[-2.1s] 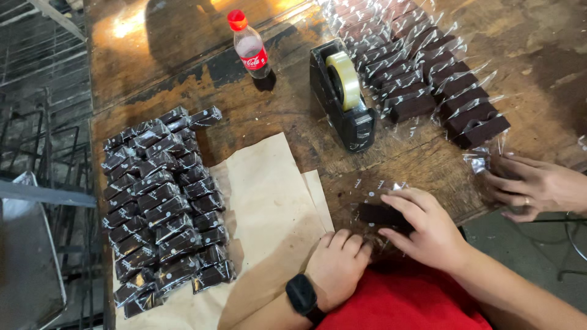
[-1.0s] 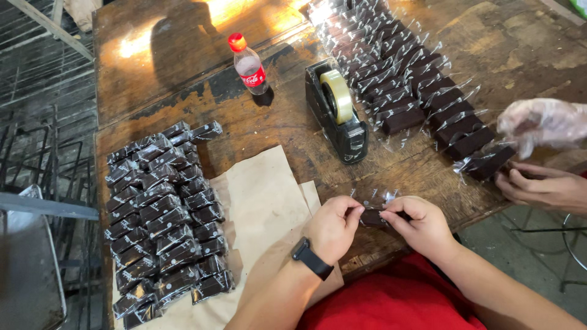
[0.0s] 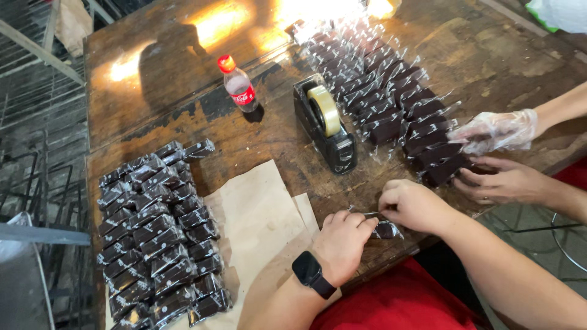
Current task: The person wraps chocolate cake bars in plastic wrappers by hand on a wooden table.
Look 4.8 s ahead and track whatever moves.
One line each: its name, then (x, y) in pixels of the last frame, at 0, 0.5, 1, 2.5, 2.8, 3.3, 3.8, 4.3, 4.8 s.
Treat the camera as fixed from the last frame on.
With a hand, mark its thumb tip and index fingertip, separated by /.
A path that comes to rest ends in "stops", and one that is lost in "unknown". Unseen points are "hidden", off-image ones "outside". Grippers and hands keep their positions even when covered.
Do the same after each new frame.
chocolate cake bar in clear wrapper: (382, 229) (375, 229) (377, 234) (366, 228) (363, 224) (357, 222) (352, 220) (350, 217) (353, 223)
left hand: (358, 238)/(375, 221) (360, 237)/(370, 228) (360, 233)/(375, 208) (372, 248)/(354, 217) (368, 245)/(359, 218) (367, 238)/(357, 227) (358, 240)/(343, 215) (357, 234)/(355, 222) (357, 238)/(353, 225)
right hand: (384, 215)/(383, 209) (377, 217)/(377, 215) (385, 251)/(380, 230) (369, 213)/(374, 214) (374, 236)/(377, 216) (371, 230)/(369, 224) (365, 235)/(362, 212) (362, 230)/(360, 224) (364, 221)/(359, 220)

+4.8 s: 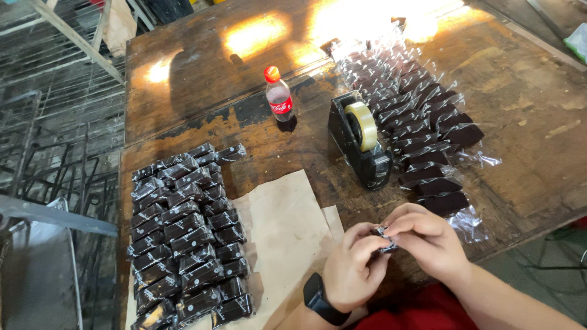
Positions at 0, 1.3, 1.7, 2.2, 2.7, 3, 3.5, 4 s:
chocolate cake bar in clear wrapper: (383, 239) (359, 230) (363, 231) (370, 232) (378, 235) (371, 230) (357, 226) (371, 226)
left hand: (388, 254)/(386, 241) (368, 238)/(354, 214) (373, 241)/(362, 218) (376, 245)/(371, 226) (382, 250)/(365, 225) (377, 250)/(357, 220) (365, 240)/(338, 204) (369, 240)/(346, 204)
right hand: (394, 238)/(389, 236) (386, 194)/(375, 195) (369, 219)/(368, 219) (376, 230)/(380, 199) (380, 210)/(375, 204) (371, 245)/(364, 218) (366, 257)/(360, 218) (381, 242)/(386, 193)

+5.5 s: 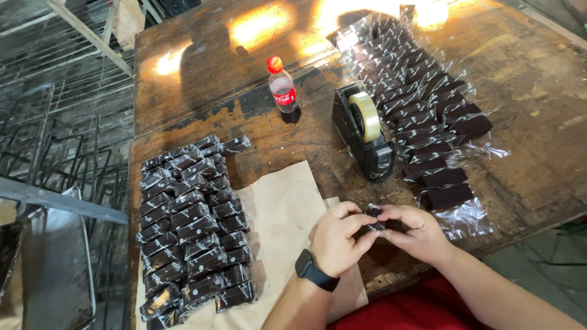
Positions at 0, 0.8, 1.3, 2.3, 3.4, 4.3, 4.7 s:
chocolate cake bar in clear wrapper: (374, 219) (376, 221) (375, 218) (382, 223) (361, 220) (367, 217) (372, 220)
left hand: (375, 234)/(371, 221) (377, 235)/(373, 221) (373, 224)/(365, 211) (381, 238)/(381, 222) (369, 222)/(361, 209) (376, 229)/(369, 217) (382, 232)/(367, 217)
right hand: (385, 233)/(382, 218) (385, 233)/(381, 223) (384, 225)/(386, 220) (398, 217)/(389, 216) (389, 181)/(388, 185) (378, 220)/(378, 208) (382, 220)/(385, 191)

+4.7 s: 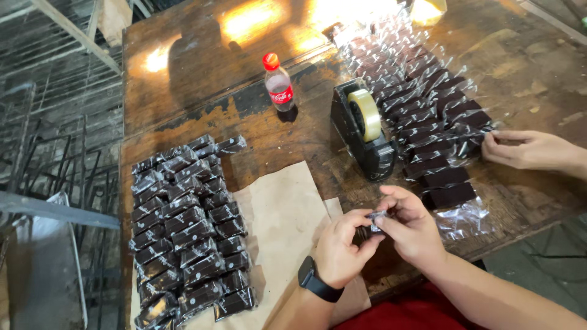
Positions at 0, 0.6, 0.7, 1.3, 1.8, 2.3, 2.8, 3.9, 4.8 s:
chocolate cake bar in clear wrapper: (373, 225) (388, 225) (390, 225) (406, 225) (246, 149) (240, 149) stops
chocolate cake bar in clear wrapper: (450, 195) (450, 195) (450, 195) (450, 195) (450, 195) (450, 195) (429, 217) (416, 226) (420, 224)
left hand: (383, 236)/(367, 221) (334, 261)/(321, 251) (337, 255)/(324, 243) (395, 235)/(392, 207) (247, 147)/(252, 149) (304, 166)/(304, 147) (407, 270)/(416, 238) (403, 265)/(407, 253) (405, 233)/(406, 215)
right hand: (381, 223)/(384, 193) (270, 285)/(265, 284) (265, 284)/(259, 284) (399, 231)/(401, 196) (398, 247)/(397, 230) (417, 244)/(419, 235) (419, 273)/(422, 250) (417, 244)/(417, 201) (412, 223)/(412, 207)

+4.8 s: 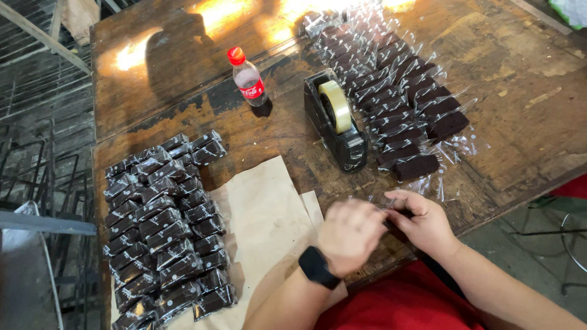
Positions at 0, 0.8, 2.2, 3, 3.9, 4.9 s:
chocolate cake bar in clear wrapper: (393, 216) (391, 230) (391, 231) (393, 241) (385, 243) (381, 218)
left hand: (377, 226)/(377, 209) (378, 238)/(388, 220) (391, 240)/(388, 227) (387, 242)/(388, 237) (375, 234)/(374, 218) (366, 237)/(361, 232)
right hand: (388, 214)/(388, 199) (397, 212)/(397, 206) (394, 219)/(385, 208) (389, 218)/(392, 215) (403, 246)/(394, 235) (397, 235)/(398, 223)

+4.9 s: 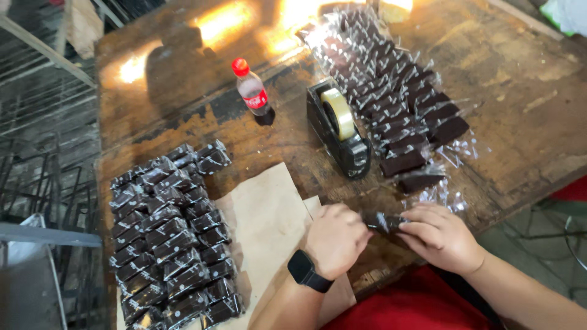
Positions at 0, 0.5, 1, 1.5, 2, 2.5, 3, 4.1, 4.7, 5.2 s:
chocolate cake bar in clear wrapper: (384, 223) (352, 211) (363, 215) (373, 221) (367, 224) (349, 207) (338, 205) (360, 215) (337, 206) (349, 209)
left hand: (370, 242)/(365, 237) (361, 223)/(341, 196) (370, 234)/(364, 218) (375, 240)/(377, 236) (368, 233)/(362, 216) (354, 219)/(352, 204) (347, 214)/(335, 191) (361, 227)/(353, 206) (343, 217)/(321, 182) (354, 223)/(325, 197)
right hand: (400, 240)/(401, 228) (363, 232)/(372, 222) (381, 231)/(381, 216) (381, 227)/(381, 223) (382, 235)/(373, 218) (362, 136)/(359, 141) (369, 175)/(364, 178) (373, 205)/(370, 191) (347, 229)/(346, 203) (363, 224)/(367, 195)

